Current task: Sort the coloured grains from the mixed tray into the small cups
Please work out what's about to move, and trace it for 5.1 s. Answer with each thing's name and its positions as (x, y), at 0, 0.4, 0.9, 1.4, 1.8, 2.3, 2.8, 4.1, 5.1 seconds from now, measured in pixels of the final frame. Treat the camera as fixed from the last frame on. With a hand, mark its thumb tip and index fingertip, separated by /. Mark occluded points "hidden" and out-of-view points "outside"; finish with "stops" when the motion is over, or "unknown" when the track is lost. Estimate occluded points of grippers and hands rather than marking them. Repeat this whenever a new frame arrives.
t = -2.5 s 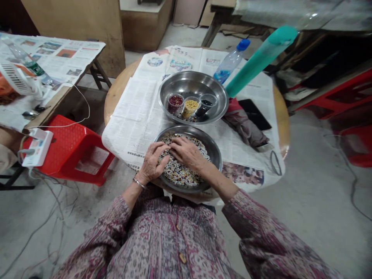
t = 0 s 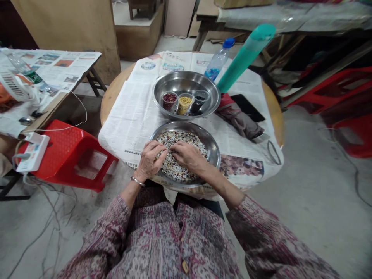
left hand: (167, 151)/(169, 152) (166, 151)/(168, 152) (162, 149)/(165, 141) (163, 149)/(166, 142) (163, 149)/(166, 143) (165, 149)/(169, 149) (166, 149)/(169, 151) stops
right hand: (173, 153)/(168, 151) (190, 174)/(187, 178) (165, 152)/(158, 148) (175, 146)/(171, 143) (181, 150)/(177, 150) (182, 162)/(176, 161) (187, 143)/(179, 142) (167, 166)/(163, 162) (190, 159)/(185, 162)

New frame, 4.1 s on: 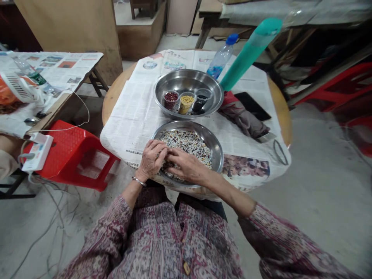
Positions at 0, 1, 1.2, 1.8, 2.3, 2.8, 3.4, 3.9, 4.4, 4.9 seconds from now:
pinch of red beans: hidden hidden hidden (181, 113) (169, 98) (170, 95) hidden hidden hidden hidden
left hand: (167, 149)/(170, 151) (168, 150)/(170, 153) (169, 152)/(170, 156) (168, 152)/(168, 156) (167, 152)/(168, 156) (168, 151)/(168, 156) (167, 151)/(168, 156) (164, 149)/(168, 142) (165, 149)/(169, 145) (166, 149)/(169, 146)
right hand: (168, 166)/(164, 161) (192, 158)/(187, 162) (193, 153)/(184, 154) (182, 114)/(179, 115) (170, 97)/(168, 97) (171, 97)/(168, 99) (174, 162)/(172, 165) (166, 160)/(164, 157) (176, 156)/(174, 156) (191, 151)/(187, 149)

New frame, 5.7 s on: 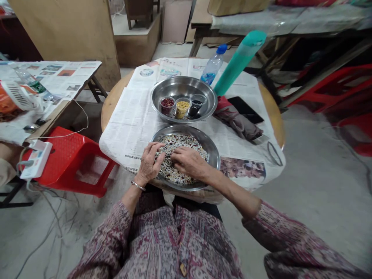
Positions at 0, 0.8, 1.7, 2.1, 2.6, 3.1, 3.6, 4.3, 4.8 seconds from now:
right hand: (175, 162)/(171, 162) (178, 172)/(176, 172) (163, 166)/(159, 162) (190, 150)/(189, 150) (173, 153)/(166, 151) (172, 170)/(168, 171) (182, 154)/(176, 152) (161, 162)/(159, 161) (182, 180)/(177, 182)

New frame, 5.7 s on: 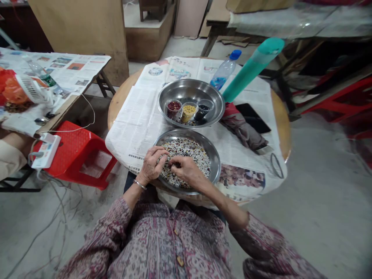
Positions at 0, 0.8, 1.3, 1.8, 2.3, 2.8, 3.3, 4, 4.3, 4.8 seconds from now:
left hand: (165, 156)/(169, 154) (166, 156)/(169, 154) (166, 156)/(169, 155) (165, 156)/(169, 155) (163, 155)/(168, 154) (166, 156)/(169, 155) (170, 161)/(172, 160) (177, 172)/(182, 163) (174, 156)/(180, 157) (175, 157)/(181, 158)
right hand: (173, 167)/(167, 167) (167, 164)/(163, 159) (198, 159)/(193, 158) (175, 169)/(170, 171) (177, 148)/(175, 146) (175, 169)/(171, 168) (180, 162)/(175, 161) (187, 168)/(182, 166) (188, 164)/(186, 158) (197, 168)/(186, 159)

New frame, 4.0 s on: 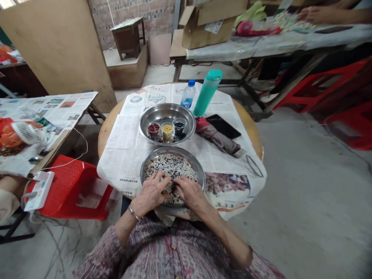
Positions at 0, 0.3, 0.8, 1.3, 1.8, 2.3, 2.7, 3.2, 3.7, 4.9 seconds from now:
left hand: (168, 190)/(170, 181) (163, 175)/(168, 175) (164, 176)/(169, 176) (168, 132)/(169, 134) (166, 126)/(166, 128) (169, 126)/(169, 126) (169, 125)/(169, 127) (172, 162)/(171, 165) (163, 181)/(170, 182) (167, 168)/(171, 168)
right hand: (177, 185)/(173, 183) (177, 181)/(174, 175) (185, 183)/(174, 176) (181, 180)/(175, 177) (182, 180)/(175, 177) (178, 181)/(175, 174) (181, 182)/(175, 181) (181, 181)/(176, 179) (181, 184)/(172, 181) (178, 180)/(175, 173)

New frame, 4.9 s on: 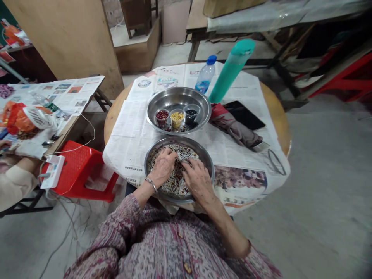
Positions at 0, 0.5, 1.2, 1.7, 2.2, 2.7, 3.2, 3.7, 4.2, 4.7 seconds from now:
left hand: (173, 158)/(177, 158) (175, 164)/(174, 153) (168, 169)/(170, 158) (176, 173)/(181, 175) (166, 160)/(172, 158) (171, 183)/(172, 172) (189, 183)/(188, 177) (170, 158)/(174, 153) (177, 163)/(182, 165) (162, 167)/(168, 166)
right hand: (184, 171)/(181, 164) (180, 161)/(176, 154) (174, 167)/(171, 160) (189, 161)/(181, 157) (181, 162)/(177, 160) (180, 163)/(174, 161) (193, 158)/(185, 152) (182, 159)/(181, 155) (189, 159)/(181, 155) (171, 168)/(171, 162)

